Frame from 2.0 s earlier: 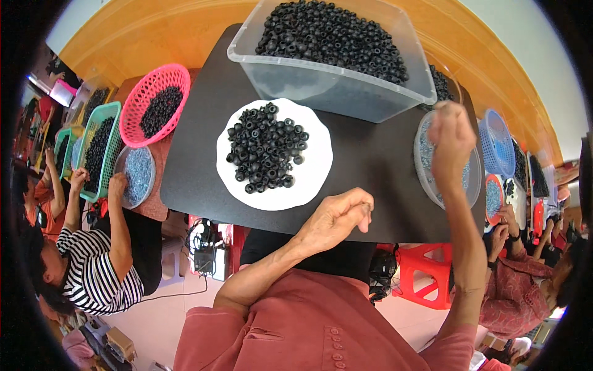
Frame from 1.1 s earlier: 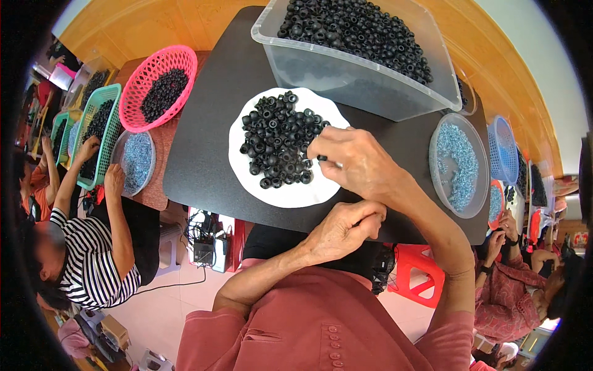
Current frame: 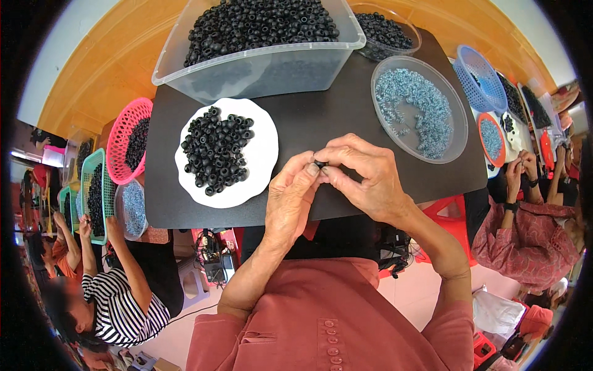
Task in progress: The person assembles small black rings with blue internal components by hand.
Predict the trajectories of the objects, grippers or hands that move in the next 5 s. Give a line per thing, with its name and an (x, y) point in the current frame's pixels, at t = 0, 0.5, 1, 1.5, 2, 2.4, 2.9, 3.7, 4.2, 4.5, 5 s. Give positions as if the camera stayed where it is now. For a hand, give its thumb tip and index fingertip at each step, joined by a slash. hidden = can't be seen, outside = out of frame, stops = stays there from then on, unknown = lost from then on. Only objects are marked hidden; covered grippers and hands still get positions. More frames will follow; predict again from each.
small black ring: (320, 164) (316, 170) (323, 171) (324, 173) (325, 173) (323, 173) (321, 172) (327, 174) stops
small blue insert: hidden hidden hidden hidden hidden hidden hidden hidden (404, 97) (344, 156) (328, 166)
left hand: (310, 167)/(315, 153) (310, 172)/(319, 165) (318, 176)/(324, 169) stops
right hand: (331, 172)/(323, 155) (363, 136)/(362, 128) (404, 110)/(402, 105) (406, 106)/(404, 101) (417, 109)/(416, 106) (411, 107)/(409, 101) (408, 113)/(405, 105) (407, 105)/(405, 101) (405, 106)/(401, 96) (350, 155)/(350, 151) (336, 172)/(336, 168)

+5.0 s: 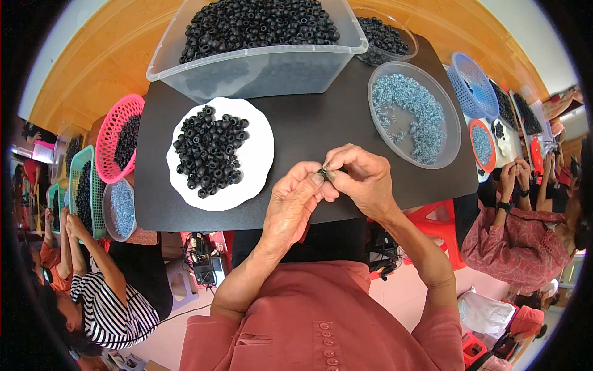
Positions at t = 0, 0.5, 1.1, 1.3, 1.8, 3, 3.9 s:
small black ring: (322, 173) (323, 193) (314, 199) (314, 197) (302, 179) (316, 176) (317, 178)
small black ring cap: hidden hidden (246, 160) (249, 158) (315, 160) (319, 173) (319, 175)
left hand: (314, 174)/(326, 171) (318, 196)/(326, 194) (310, 205)/(319, 196) (310, 203)/(318, 197) (296, 183)/(307, 177) (310, 176)/(320, 175) (310, 177)/(325, 177)
right hand: (331, 176)/(332, 172) (294, 145)/(291, 143) (255, 164)/(250, 157) (258, 164)/(254, 156) (322, 160)/(312, 155) (332, 176)/(323, 170) (330, 180)/(325, 174)

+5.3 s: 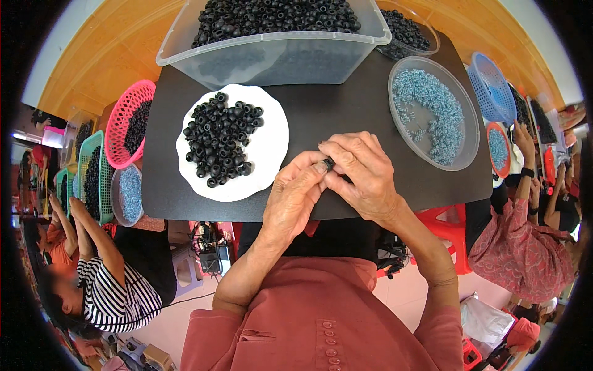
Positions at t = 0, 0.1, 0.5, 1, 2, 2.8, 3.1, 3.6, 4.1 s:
small black ring: hidden hidden hidden hidden hidden (263, 129) (261, 130) (310, 145) (332, 159)
left hand: (315, 165)/(330, 161) (319, 163)/(333, 163) (320, 164)/(338, 168) (321, 157)/(336, 165) (324, 176)/(340, 177) (328, 181)/(343, 184) (329, 183)/(343, 185) (310, 168)/(327, 164) (321, 162)/(336, 154)
right hand: (329, 173)/(328, 146) (330, 172)/(330, 147) (331, 171)/(329, 147) (333, 166)/(334, 146) (275, 113)/(261, 103) (270, 135)/(257, 125) (271, 139)/(259, 128) (315, 154)/(303, 139) (343, 174)/(336, 151)

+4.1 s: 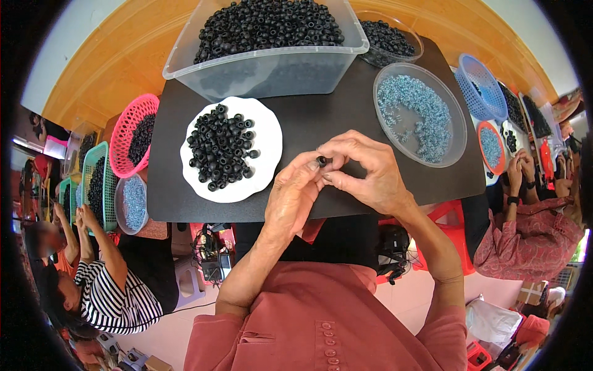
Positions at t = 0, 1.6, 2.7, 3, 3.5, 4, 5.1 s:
small black ring: (322, 160) (328, 166) (329, 167) (330, 166) (331, 167) (330, 164) (348, 171)
small blue insert: hidden hidden hidden (394, 111) (335, 166) hidden hidden
left hand: (312, 164)/(326, 156) (321, 170)/(332, 161) (322, 169)/(332, 164) (323, 168)/(334, 163) (323, 167)/(335, 163) (320, 165)/(332, 161) (342, 171)/(356, 172)
right hand: (332, 174)/(324, 152) (413, 113)/(409, 107) (402, 112)/(405, 111) (400, 118)/(402, 111) (347, 169)/(343, 160) (343, 167)/(337, 158) (257, 136)/(253, 130)

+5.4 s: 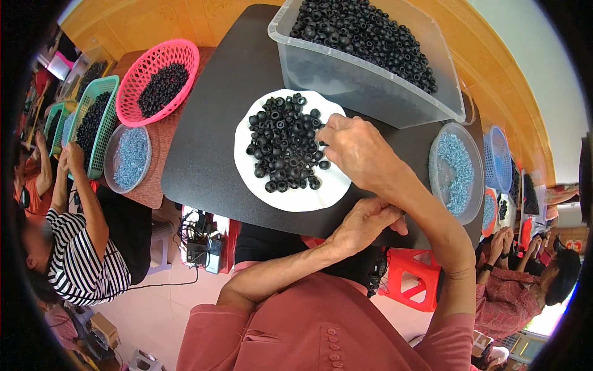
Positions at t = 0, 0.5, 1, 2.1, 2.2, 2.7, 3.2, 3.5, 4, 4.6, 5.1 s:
small black ring cap: (322, 143) (341, 147) (340, 155) (397, 197) (396, 199) (397, 201) (397, 204) hidden hidden hidden hidden
left hand: (399, 209)/(405, 218) (398, 209)/(407, 214) (398, 206)/(407, 212) (385, 196)/(395, 195) (386, 196)/(395, 195) (387, 198)/(395, 197) (390, 203)/(397, 201) (391, 204)/(397, 205) (386, 197)/(397, 197) stops
right hand: (330, 149)/(326, 141) (346, 154)/(340, 141) (352, 157)/(346, 147) (403, 202)/(402, 195) (402, 203)/(400, 198) (401, 205)/(399, 197) (405, 209)/(404, 202) (406, 213)/(405, 206) (402, 210)/(405, 194) (402, 204)/(404, 196) (403, 202)/(401, 197)

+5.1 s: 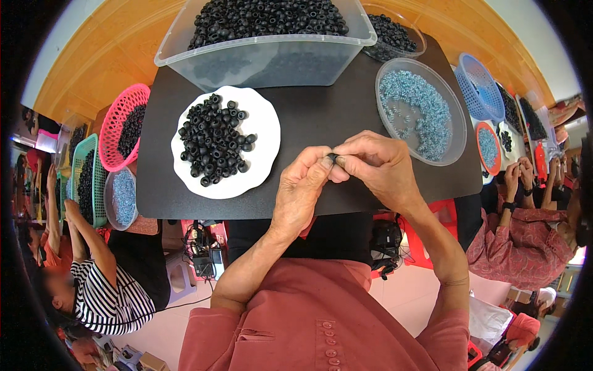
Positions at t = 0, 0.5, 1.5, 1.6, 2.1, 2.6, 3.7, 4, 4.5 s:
small black ring: (332, 158) (329, 155) hidden hidden (336, 158) (418, 15) hidden hidden hidden
small black ring: hidden hidden hidden hidden hidden hidden (287, 130) (327, 152) (332, 159)
left hand: (324, 159)/(339, 155) (317, 155)/(333, 151) (325, 158)/(340, 153) (323, 160)/(339, 156) (317, 155)/(334, 159) (330, 162)/(342, 161) (331, 169)/(348, 167) (307, 151)/(330, 149) (327, 164)/(338, 152)
right hand: (344, 159)/(339, 155) (341, 164)/(339, 139) (335, 166)/(335, 140) (332, 167)/(333, 142) (333, 166)/(335, 146) (426, 17)/(430, 8) (298, 140)/(291, 125) (334, 161)/(330, 143) (339, 170)/(335, 150)

